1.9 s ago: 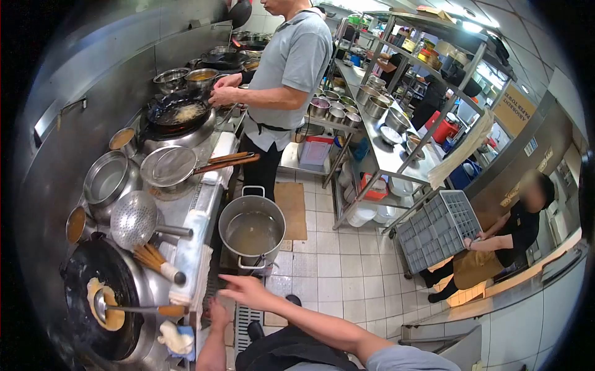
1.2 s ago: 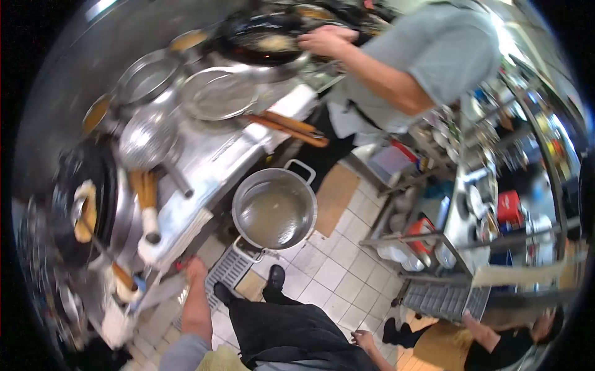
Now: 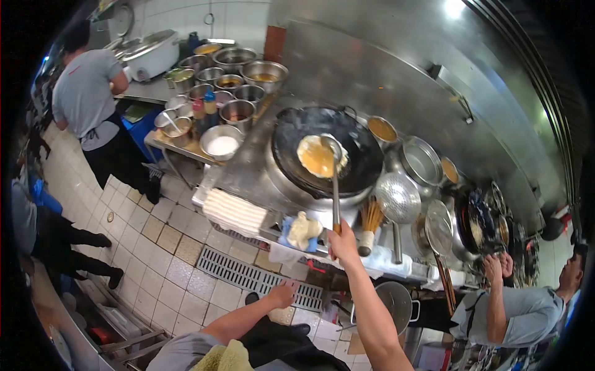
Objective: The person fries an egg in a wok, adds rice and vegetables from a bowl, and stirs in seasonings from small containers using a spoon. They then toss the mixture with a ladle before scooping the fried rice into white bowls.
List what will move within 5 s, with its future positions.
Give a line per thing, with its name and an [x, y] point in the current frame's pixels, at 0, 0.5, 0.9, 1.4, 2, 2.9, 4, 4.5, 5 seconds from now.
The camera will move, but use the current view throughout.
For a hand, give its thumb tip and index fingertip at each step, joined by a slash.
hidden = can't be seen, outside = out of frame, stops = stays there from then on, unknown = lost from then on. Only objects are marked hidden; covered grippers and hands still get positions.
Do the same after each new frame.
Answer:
steel ladle with wooden handle: [336, 185] [336, 184] [343, 177] [346, 197] [346, 197] [346, 197] [333, 188] [336, 193] [343, 189]
fried egg: [321, 156] [311, 151] [319, 154] [329, 165] [329, 165] [329, 165] [330, 155] [339, 160] [337, 167]
left hand: [296, 300]/[296, 285] [207, 324]/[204, 326] [240, 331]/[248, 345] [402, 313]/[388, 309] [305, 313]/[303, 310] [286, 317]/[292, 315] [271, 307]/[276, 312] [268, 304]/[273, 312] [278, 303]/[281, 311]
right hand: [328, 230]/[332, 222] [323, 218]/[327, 210] [342, 216]/[350, 203] [312, 272]/[312, 266] [313, 275]/[317, 268] [314, 277]/[316, 259] [337, 214]/[334, 209] [340, 223]/[339, 216] [344, 220]/[346, 221]

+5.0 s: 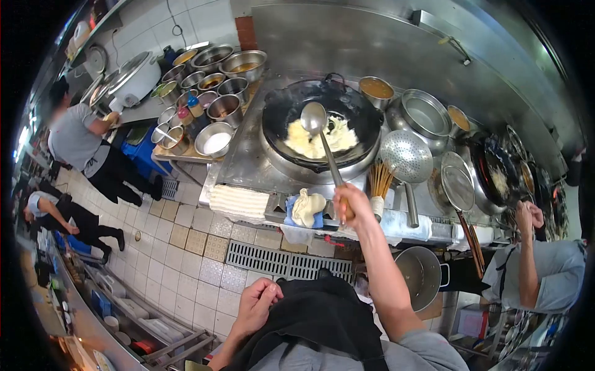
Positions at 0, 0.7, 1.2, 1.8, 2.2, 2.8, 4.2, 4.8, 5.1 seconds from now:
steel ladle with wooden handle: [330, 158] [343, 151] [346, 160] [357, 168] [387, 172] [398, 188] [309, 158] stops
fried egg: [322, 136] [322, 121] [330, 124] [336, 122] [325, 121] [316, 132] [319, 119] stops
left hand: [272, 286]/[278, 295] [278, 281]/[281, 288] [283, 259]/[286, 267] [320, 177]/[316, 168] [325, 166]/[318, 169] [330, 174]/[318, 177] [267, 219]/[259, 208] [243, 342]/[235, 343] outside
right hand: [337, 190]/[341, 190] [335, 196]/[340, 180] [342, 207]/[354, 185] [361, 212]/[360, 199] [379, 246]/[384, 224] [390, 245]/[403, 234] [331, 258]/[338, 240] [329, 262]/[337, 242] [326, 266]/[334, 248]

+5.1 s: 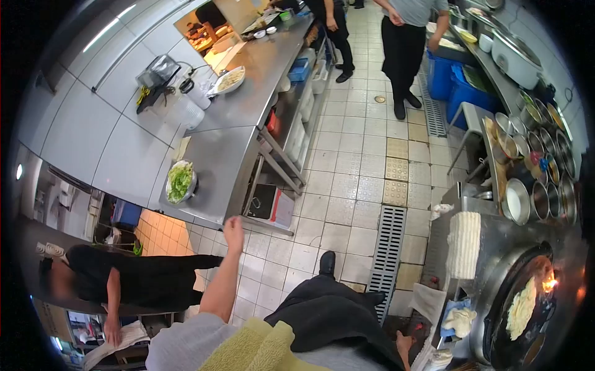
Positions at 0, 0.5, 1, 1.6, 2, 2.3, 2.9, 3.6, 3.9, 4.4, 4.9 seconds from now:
steel mixing bowl: [181, 182] [189, 183] [211, 179] [385, 119] [452, 90] [470, 81] [482, 82] [490, 86] [489, 86] stops
small metal spoon: [508, 136] [508, 136] [508, 136] [508, 127] [507, 142] [511, 151] [508, 158] [513, 149] [508, 156] [508, 158] [508, 132]
left hand: [238, 218]/[238, 219] [189, 191]/[193, 188] [209, 196]/[211, 196] [352, 148]/[358, 146] [419, 102]/[423, 104] [441, 86]/[445, 89] [455, 81]/[458, 84] stops
right hand: [396, 332]/[410, 335] [378, 306]/[396, 309] [394, 271]/[402, 273] [508, 127]/[513, 129] [513, 126]/[514, 130] [514, 141]/[515, 143] [515, 152]/[514, 153] [517, 137]/[518, 141] [514, 145]/[514, 149] [516, 152]/[516, 153] [512, 119]/[513, 124]

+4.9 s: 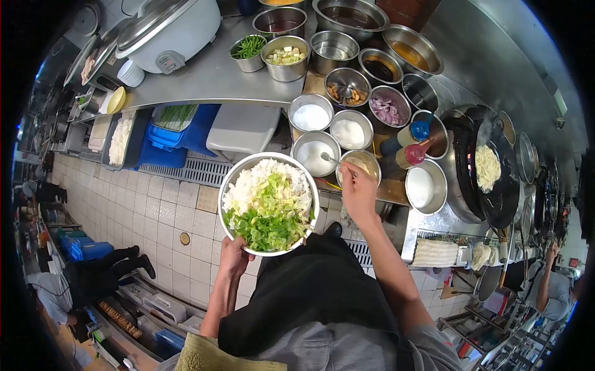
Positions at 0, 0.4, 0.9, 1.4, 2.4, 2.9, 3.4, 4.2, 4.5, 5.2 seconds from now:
steel mixing bowl: [269, 204] [256, 205] [258, 196] [254, 183] [253, 156] [253, 146] [255, 141] [263, 133] [264, 134] [335, 205]
small metal spoon: [337, 162] [338, 163] [328, 159] [326, 128] [323, 119] [324, 116] [358, 116] [352, 128] [360, 119] hidden
left hand: [245, 240]/[251, 234] [237, 241]/[242, 237] [237, 232]/[242, 228] [233, 219]/[238, 214] [230, 189]/[233, 186] [229, 177]/[232, 173] [229, 170]/[231, 167] [232, 161]/[234, 160] [232, 162]/[234, 160] [293, 239]/[300, 228]
right hand: [346, 168]/[347, 164] [359, 163]/[353, 162] [339, 159]/[336, 158] [347, 136]/[344, 134] [338, 119]/[334, 120] [338, 119]/[335, 118] [374, 126]/[371, 125] [361, 132]/[360, 133] [390, 133]/[382, 131] [420, 259]/[426, 251]

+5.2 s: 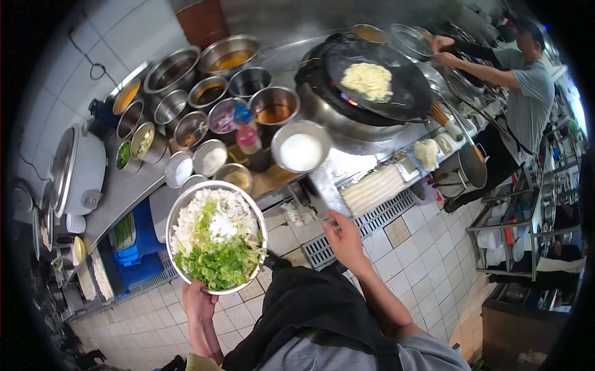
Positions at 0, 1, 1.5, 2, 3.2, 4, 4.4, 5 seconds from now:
steel ladle with wooden handle: [459, 124] [459, 124] [459, 124] [461, 107] [423, 89] [413, 105] [446, 71] [462, 95]
steel mixing bowl: [217, 237] [365, 50] [381, 45] [417, 40] [393, 76] outside outside hidden
left hand: [202, 280]/[204, 270] [350, 56]/[347, 56] [376, 55]/[371, 39] [414, 48]/[409, 29] [410, 113]/[400, 110] outside outside [384, 324]/[384, 320]
right hand: [326, 226]/[330, 213] [466, 241]/[468, 239] [491, 173]/[493, 170] [486, 141]/[485, 141] [462, 107]/[455, 96] [453, 132]/[443, 120] [481, 120]/[474, 103] [490, 135]/[483, 119]

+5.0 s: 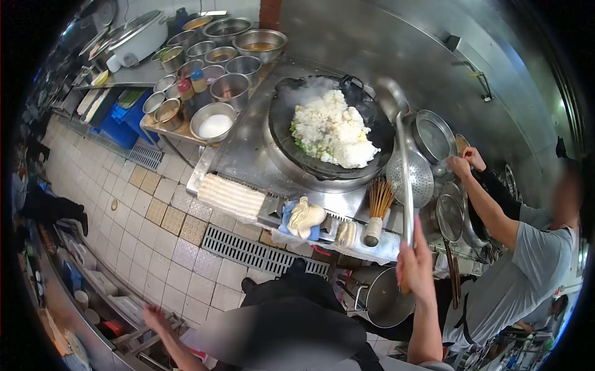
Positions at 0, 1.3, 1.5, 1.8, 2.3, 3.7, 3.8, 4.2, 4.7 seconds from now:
steel ladle with wooden handle: [406, 176] [359, 175] [389, 151] [353, 181] [364, 169] [413, 115] [389, 139] [392, 134] [372, 123]
black wok: [331, 128] [331, 128] [331, 130] [332, 131] [321, 149] [315, 154] [325, 138] stops
cream-colored cloth: [305, 217] [303, 174] [305, 174] [306, 175] [288, 222] [276, 223] [295, 190] [297, 194] [301, 193]
fried egg: hidden hidden hidden hidden hidden [334, 79] [320, 103] hidden hidden
left hand: [144, 303]/[150, 304] [301, 159]/[313, 170] [306, 157]/[315, 169] [311, 169]/[314, 171] [296, 209]/[300, 205] [286, 209]/[289, 205] [299, 186]/[303, 186] [301, 190]/[305, 193] [304, 192]/[308, 192]
right hand: [398, 243]/[408, 218] [380, 219]/[384, 202] [397, 196]/[402, 180] [371, 232]/[375, 212] [392, 231]/[396, 203] [470, 58]/[462, 81] [426, 69]/[422, 95] [437, 69]/[426, 89] [418, 65]/[413, 87]

